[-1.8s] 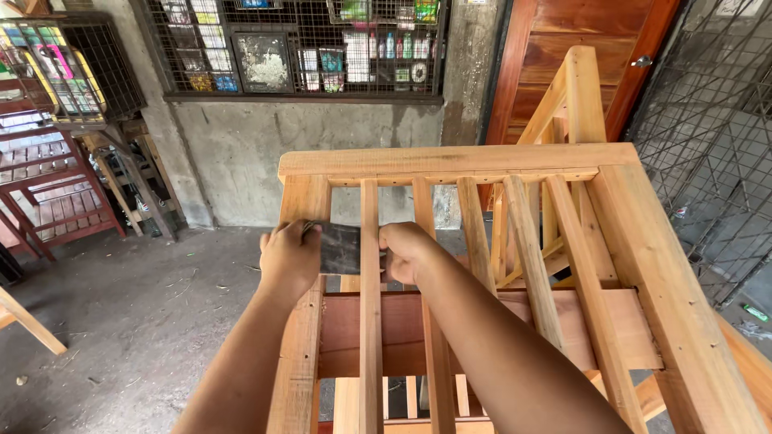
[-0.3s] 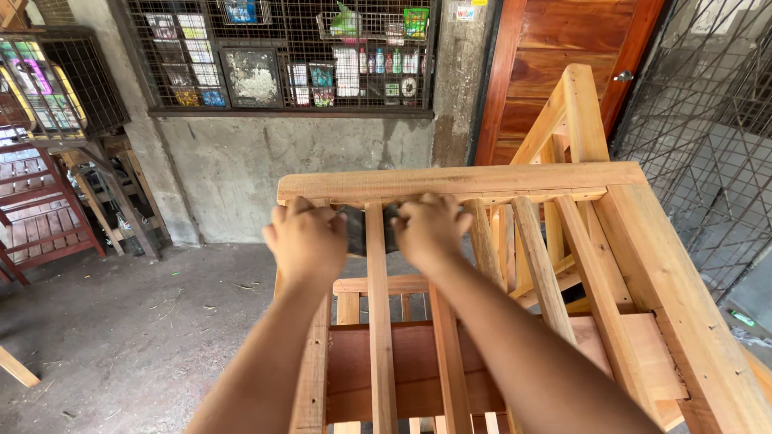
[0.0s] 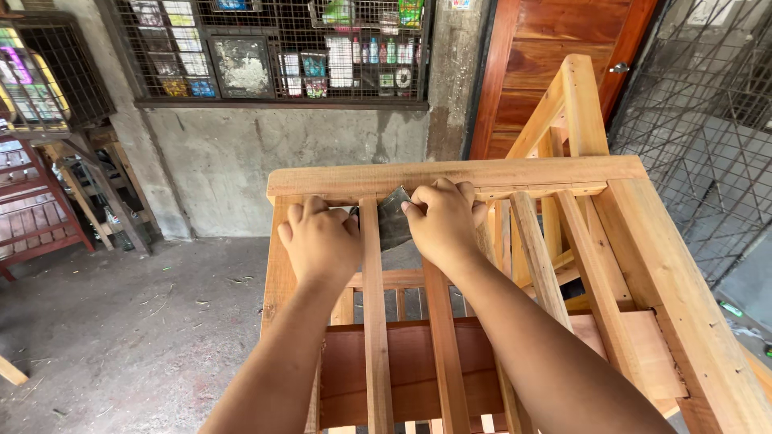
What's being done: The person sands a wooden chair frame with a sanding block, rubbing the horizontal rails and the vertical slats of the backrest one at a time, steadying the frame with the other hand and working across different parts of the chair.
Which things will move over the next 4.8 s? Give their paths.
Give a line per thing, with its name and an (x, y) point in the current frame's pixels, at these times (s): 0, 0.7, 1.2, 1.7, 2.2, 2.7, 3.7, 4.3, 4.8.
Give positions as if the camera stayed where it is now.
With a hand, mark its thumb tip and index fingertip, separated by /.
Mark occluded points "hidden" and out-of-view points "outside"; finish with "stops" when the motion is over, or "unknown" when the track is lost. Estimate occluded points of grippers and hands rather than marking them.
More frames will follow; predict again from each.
dark gray sandpaper sheet: (388, 221) (352, 225) (354, 239) (356, 264) (388, 288) (394, 294) (390, 238) (362, 222) (379, 283)
left hand: (351, 220)/(347, 221) (329, 207)/(325, 209) (328, 226)/(327, 229) (336, 252)/(331, 260) (351, 281)/(349, 286) (353, 279)/(348, 287) (343, 227)/(338, 237) (343, 208)/(344, 209) (364, 283)/(370, 277)
right hand: (407, 208)/(415, 214) (383, 220)/(390, 220) (385, 233)/(394, 236) (389, 254)/(397, 257) (396, 269)/(405, 274) (405, 284)/(413, 288) (403, 229)/(411, 232) (393, 201)/(398, 205) (385, 296)/(369, 270)

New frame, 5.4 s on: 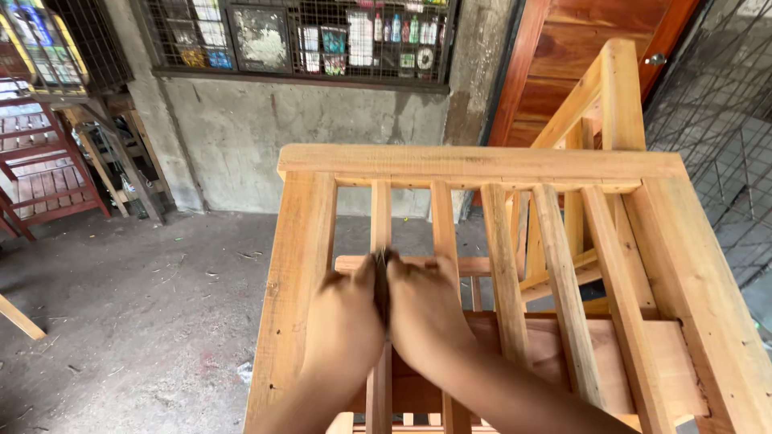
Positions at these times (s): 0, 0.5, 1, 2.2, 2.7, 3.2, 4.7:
dark gray sandpaper sheet: (382, 280) (383, 274) (384, 268) (380, 286) (390, 244) hidden (440, 240)
left hand: (369, 290)/(376, 263) (369, 286)/(375, 252) (369, 284)/(368, 246) (373, 291)/(371, 263) (342, 228)/(355, 216) (397, 238)/(393, 215) (419, 257)/(413, 233)
right hand: (401, 291)/(393, 270) (402, 276)/(393, 262) (407, 286)/(393, 253) (393, 302)/(391, 269) (402, 214)/(406, 189) (455, 230)/(453, 214) (447, 249)/(447, 240)

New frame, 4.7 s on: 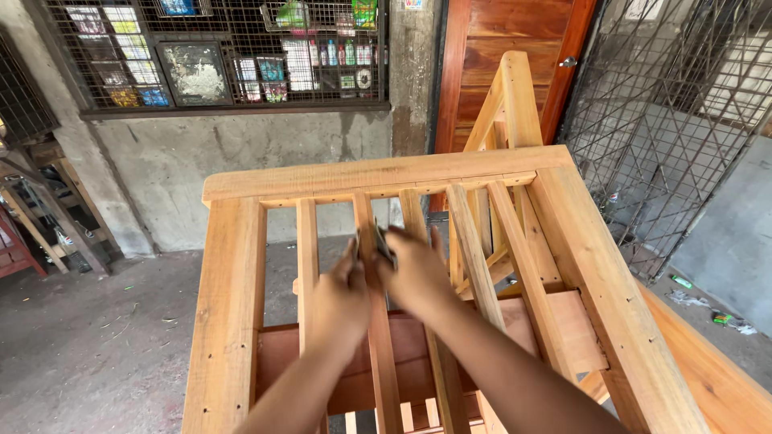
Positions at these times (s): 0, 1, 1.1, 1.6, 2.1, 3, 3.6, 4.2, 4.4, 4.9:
dark gray sandpaper sheet: (376, 247) (370, 241) (373, 265) (373, 268) (369, 261) (368, 266) (367, 263) (361, 242) (356, 219) (359, 216)
left hand: (357, 265)/(351, 244) (366, 249)/(361, 218) (374, 287)/(361, 254) (371, 283)/(360, 254) (360, 269)/(340, 243) (369, 289)/(355, 269) (365, 281)/(356, 260) (363, 250)/(362, 251) (356, 232)/(355, 226) (357, 225)/(355, 216)
right hand: (383, 255)/(383, 246) (383, 246)/(380, 248) (388, 284)/(379, 256) (383, 280)/(374, 261) (374, 273)/(374, 256) (392, 290)/(377, 268) (380, 277)/(376, 254) (373, 259)/(367, 228) (367, 248)/(363, 216) (374, 246)/(366, 203)

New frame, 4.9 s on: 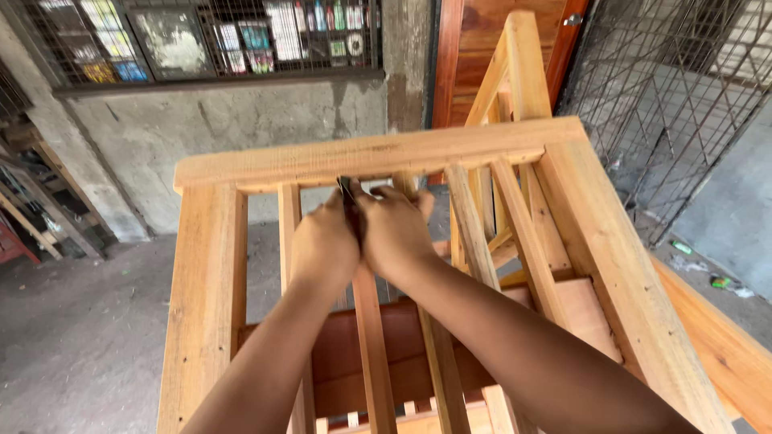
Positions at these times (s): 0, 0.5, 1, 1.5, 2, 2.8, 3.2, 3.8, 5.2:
dark gray sandpaper sheet: (349, 199) (348, 199) (344, 194) (355, 259) (354, 241) (355, 246) (355, 224) (360, 266) hidden
left hand: (347, 210)/(345, 199) (348, 209)/(349, 203) (347, 198)/(347, 199) (360, 273)/(349, 243) (348, 261)/(338, 231) (340, 272)/(336, 234) (351, 241)/(343, 214) (352, 293)/(342, 250) (394, 229)/(391, 221)
right hand: (366, 230)/(356, 184) (364, 221)/(355, 189) (362, 225)/(353, 177) (373, 281)/(362, 241) (369, 261)/(359, 216) (365, 269)/(361, 226) (367, 238)/(352, 198) (372, 289)/(365, 253) (428, 226)/(418, 214)

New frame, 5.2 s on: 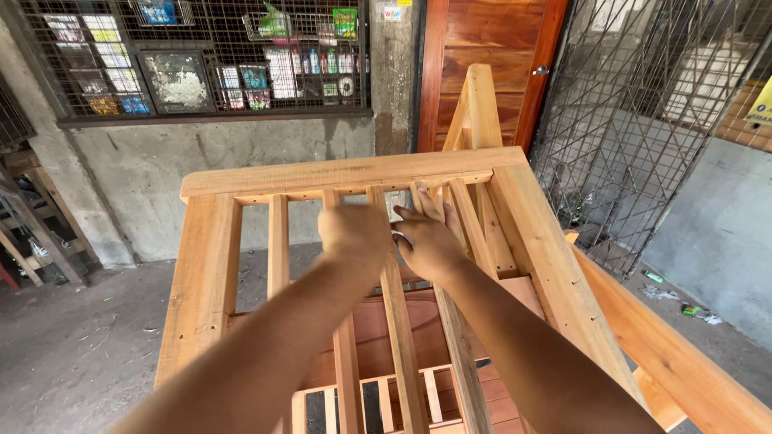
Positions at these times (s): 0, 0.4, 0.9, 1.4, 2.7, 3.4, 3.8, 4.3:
dark gray sandpaper sheet: hidden hidden (370, 240) (383, 265) (380, 232) (384, 250) (377, 212) (377, 204)
left hand: (368, 241)/(366, 234) (364, 228)/(362, 224) (355, 240)/(350, 221) (378, 292)/(373, 280) (373, 263)/(373, 230) (381, 288)/(377, 250) (378, 245)/(376, 221) (382, 237)/(373, 206)
right hand: (400, 242)/(393, 232) (398, 240)/(390, 227) (397, 253)/(394, 230) (399, 288)/(403, 271) (393, 262)/(392, 225) (402, 287)/(395, 246) (390, 243)/(384, 208) (388, 233)/(381, 203)

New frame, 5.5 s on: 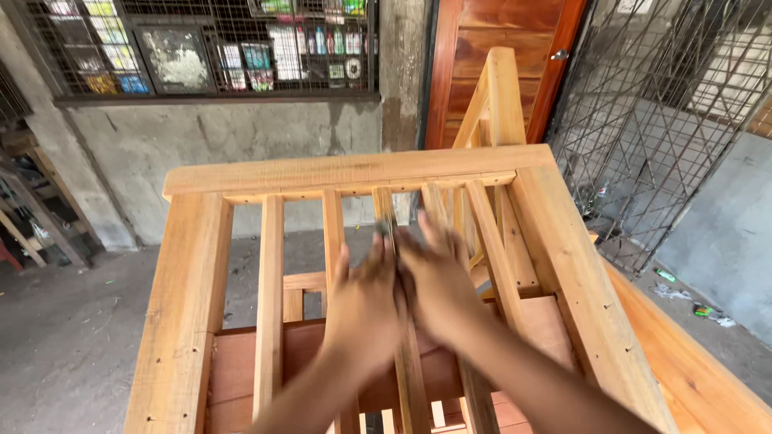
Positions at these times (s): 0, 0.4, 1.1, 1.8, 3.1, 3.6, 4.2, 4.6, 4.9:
dark gray sandpaper sheet: (386, 235) (382, 204) (389, 256) (386, 240) (384, 226) (384, 221) (384, 223) (387, 248) (388, 201)
left hand: (396, 280)/(386, 244) (388, 241)/(380, 214) (394, 305)/(388, 268) (392, 283)/(381, 244) (390, 271)/(383, 238) (389, 272)/(381, 234) (384, 259)/(383, 229) (392, 291)/(384, 256) (383, 221)/(372, 192)
right hand: (405, 272)/(395, 231) (398, 237)/(388, 203) (408, 294)/(398, 250) (405, 278)/(398, 234) (401, 268)/(394, 233) (403, 266)/(395, 222) (396, 253)/(393, 213) (401, 284)/(398, 243) (404, 219)/(398, 204)

